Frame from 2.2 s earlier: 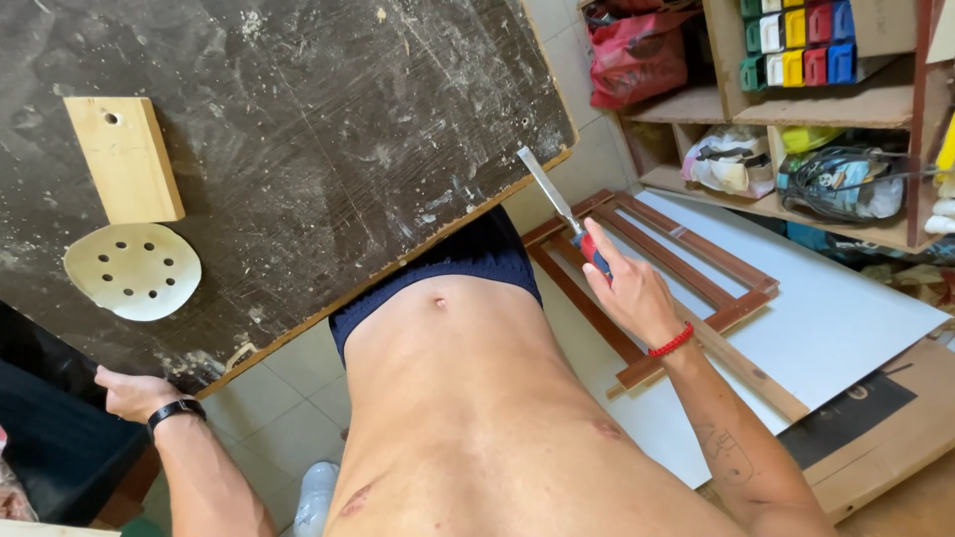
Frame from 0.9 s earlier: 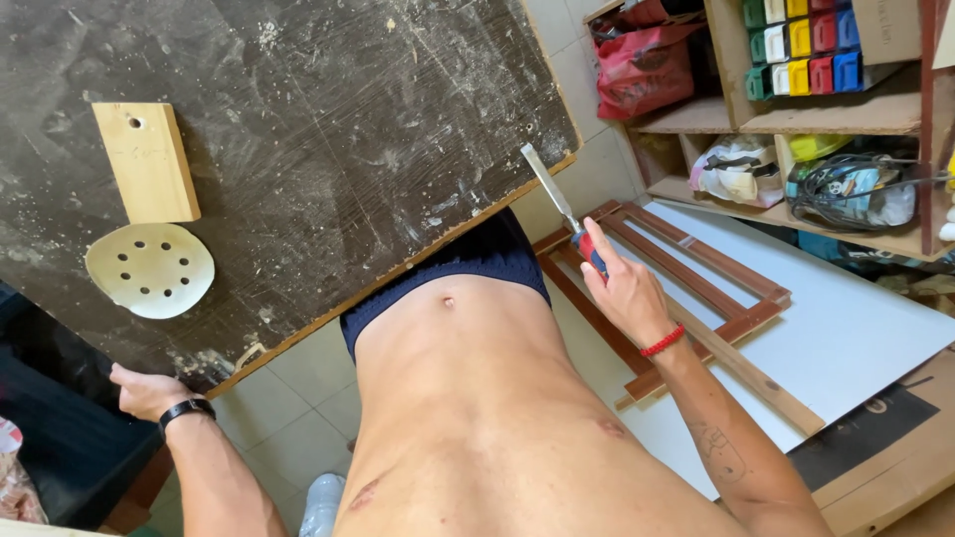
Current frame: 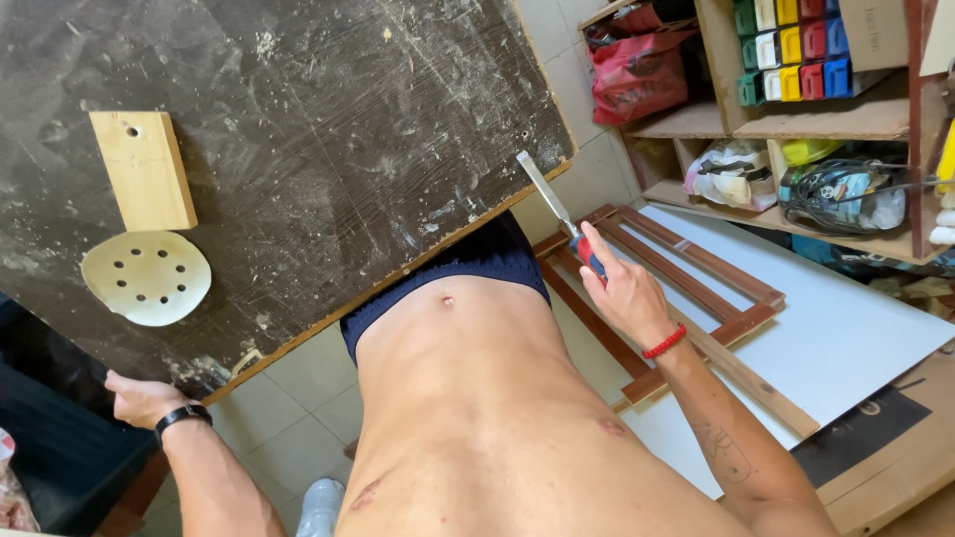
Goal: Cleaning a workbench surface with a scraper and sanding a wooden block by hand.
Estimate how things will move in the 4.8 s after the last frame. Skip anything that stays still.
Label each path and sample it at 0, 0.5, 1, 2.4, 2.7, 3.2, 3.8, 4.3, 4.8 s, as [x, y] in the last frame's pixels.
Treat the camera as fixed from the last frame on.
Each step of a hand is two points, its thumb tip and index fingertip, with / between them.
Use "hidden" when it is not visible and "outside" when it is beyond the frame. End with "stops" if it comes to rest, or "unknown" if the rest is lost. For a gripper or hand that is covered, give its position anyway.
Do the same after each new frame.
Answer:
chisel with red and blue handle: [569, 224] [555, 238] [531, 255] [522, 255] [496, 225] [445, 131] [355, 140] outside [247, 41]
left hand: [109, 376]/[135, 360] [106, 379]/[139, 372] [107, 378]/[142, 372] [108, 377]/[140, 367] [110, 374]/[140, 368] [110, 375]/[144, 392] [110, 373]/[140, 371] [113, 375]/[156, 380] [119, 373]/[158, 375]
right hand: [588, 273]/[589, 222] [584, 290]/[578, 238] [564, 305]/[554, 255] [552, 304]/[544, 255] [525, 279]/[530, 224] [476, 198]/[483, 159] [400, 194]/[399, 152] [377, 52]/[366, 5] [309, 96]/[287, 60]

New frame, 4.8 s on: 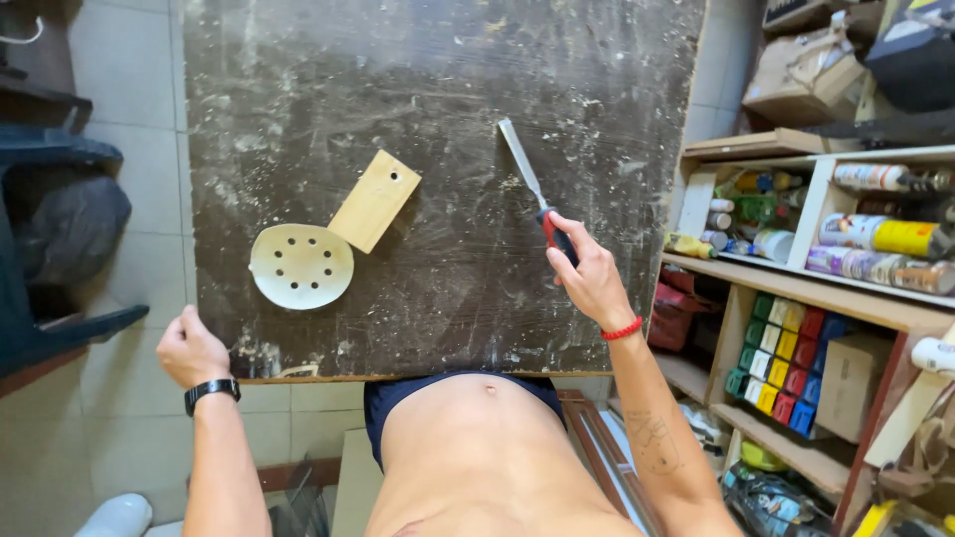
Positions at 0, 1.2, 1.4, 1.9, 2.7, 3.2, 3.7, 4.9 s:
chisel with red and blue handle: [540, 198] [508, 211] [502, 214] [520, 269] [428, 339] [397, 340] [388, 332] [388, 332]
wooden block with a hole: [375, 201] [375, 201] [375, 201] [375, 201] [375, 201] [375, 201] [411, 190] [452, 316]
round sanding disc with holes: [301, 265] [301, 265] [301, 265] [301, 265] [253, 233] [350, 303] [501, 331] [488, 319]
left hand: [186, 308]/[206, 328] [190, 308]/[209, 313] [191, 307]/[210, 310] [339, 308]/[274, 269] [240, 261]/[223, 234] [316, 324]/[326, 309] [422, 241]/[404, 187] [453, 335]/[447, 301]
right hand: [552, 250]/[547, 218] [523, 274]/[531, 226] [515, 273]/[524, 226] [525, 326]/[553, 283] [466, 381]/[459, 349] [423, 362]/[429, 331] [504, 359]/[511, 349] [465, 353]/[470, 320]

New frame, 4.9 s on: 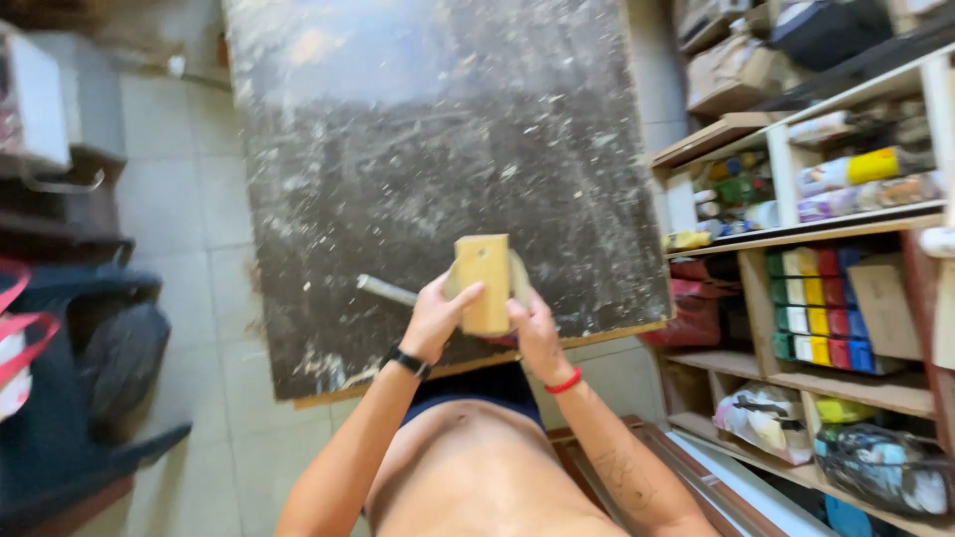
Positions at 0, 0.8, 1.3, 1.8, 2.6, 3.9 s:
wooden block with a hole: [483, 283] [494, 283] [478, 284] [455, 303] [358, 356] [391, 367]
round sanding disc with holes: [516, 279] [494, 291] [479, 299] [455, 319] [356, 367] [389, 369]
left hand: [489, 286]/[476, 267] [532, 306]/[529, 274] [494, 296]/[503, 292] [457, 308]/[470, 289] [367, 329]/[391, 306] [406, 321]/[425, 312]
right hand: [503, 301]/[500, 277] [513, 333]/[565, 276] [529, 339]/[540, 281] [472, 346]/[501, 269] [557, 198]/[573, 171] [441, 233]/[419, 195]

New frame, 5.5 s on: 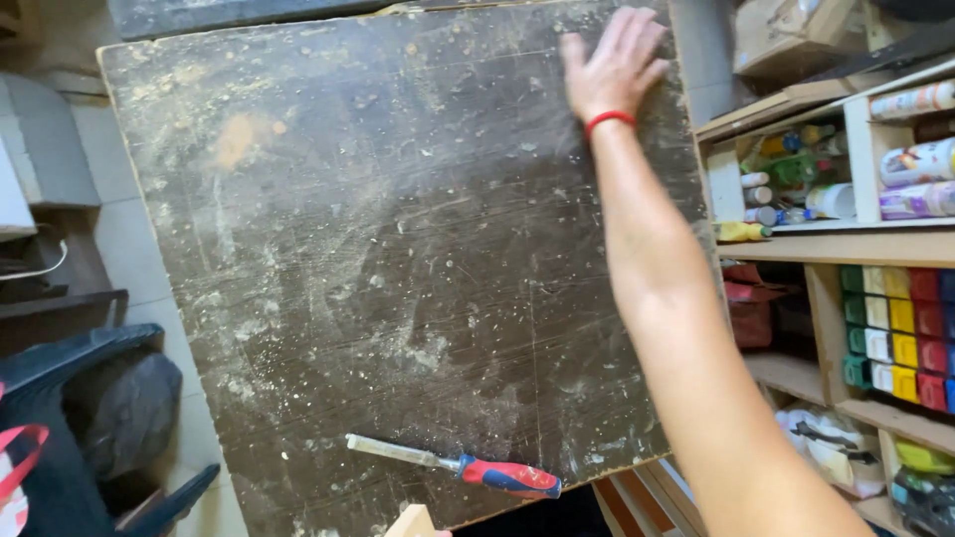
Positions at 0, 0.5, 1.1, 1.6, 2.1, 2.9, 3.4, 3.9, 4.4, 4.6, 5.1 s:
chisel with red and blue handle: [451, 465] [451, 465] [451, 465] [451, 465] [425, 439] [386, 398] [253, 213] [254, 291] stops
right hand: [572, 34]/[631, 9] [414, 49]/[477, 30] [201, 230]/[238, 161] [238, 343]/[239, 303] [229, 472]/[233, 474] [399, 463]/[421, 451] [237, 271]/[283, 242] outside [571, 396]/[611, 378] outside [772, 383]/[817, 385]

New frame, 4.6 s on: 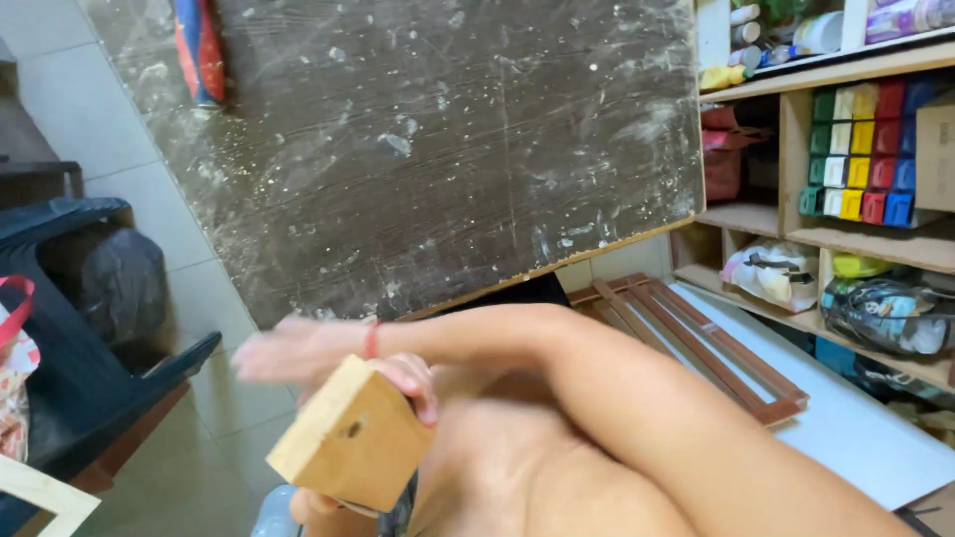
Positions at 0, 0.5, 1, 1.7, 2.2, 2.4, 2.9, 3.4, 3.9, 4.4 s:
wooden block with a hole: [355, 436] [336, 361] [427, 246] [435, 224] [413, 253] [430, 256] [486, 138] [472, 96] [485, 108] [485, 61]
round sanding disc with holes: hidden hidden [429, 276] [442, 257] [408, 262] [428, 259] [468, 126] [453, 85] [464, 102] [467, 53]
left hand: [304, 510]/[383, 378] [344, 407]/[414, 313] [451, 267]/[440, 215] [444, 250]/[423, 201] [396, 253]/[383, 208] [426, 255]/[398, 209] [195, 184]/[154, 181] [179, 156]/[190, 175] [174, 158]/[207, 198] [178, 155]/[211, 198]
right hand: [302, 372]/[279, 369] [740, 177]/[780, 173] [403, 207]/[369, 175] [469, 287]/[450, 217] [451, 315]/[430, 245] [447, 281]/[435, 241] [475, 163]/[484, 122] [468, 131]/[465, 90] [476, 137]/[474, 95] [467, 92]/[479, 54]

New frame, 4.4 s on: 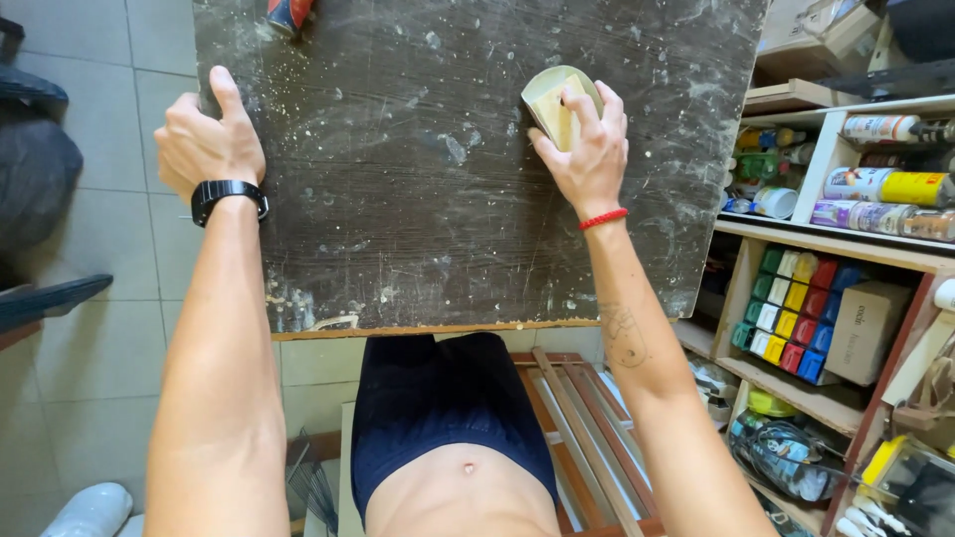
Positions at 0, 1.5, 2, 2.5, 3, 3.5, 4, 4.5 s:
wooden block with a hole: [567, 113] [535, 117] [549, 105] [544, 103] [566, 102] [541, 115] [527, 127] [535, 112]
round sanding disc with holes: [554, 98] [519, 108] [534, 95] [530, 94] [551, 92] [526, 106] [511, 118] [522, 103]
right hand: [538, 134]/[565, 104] [517, 135]/[541, 114] [525, 130]/[550, 110] [523, 130]/[547, 108] [540, 128]/[567, 106] [525, 141]/[548, 116] [516, 145]/[538, 118] [523, 141]/[546, 114]

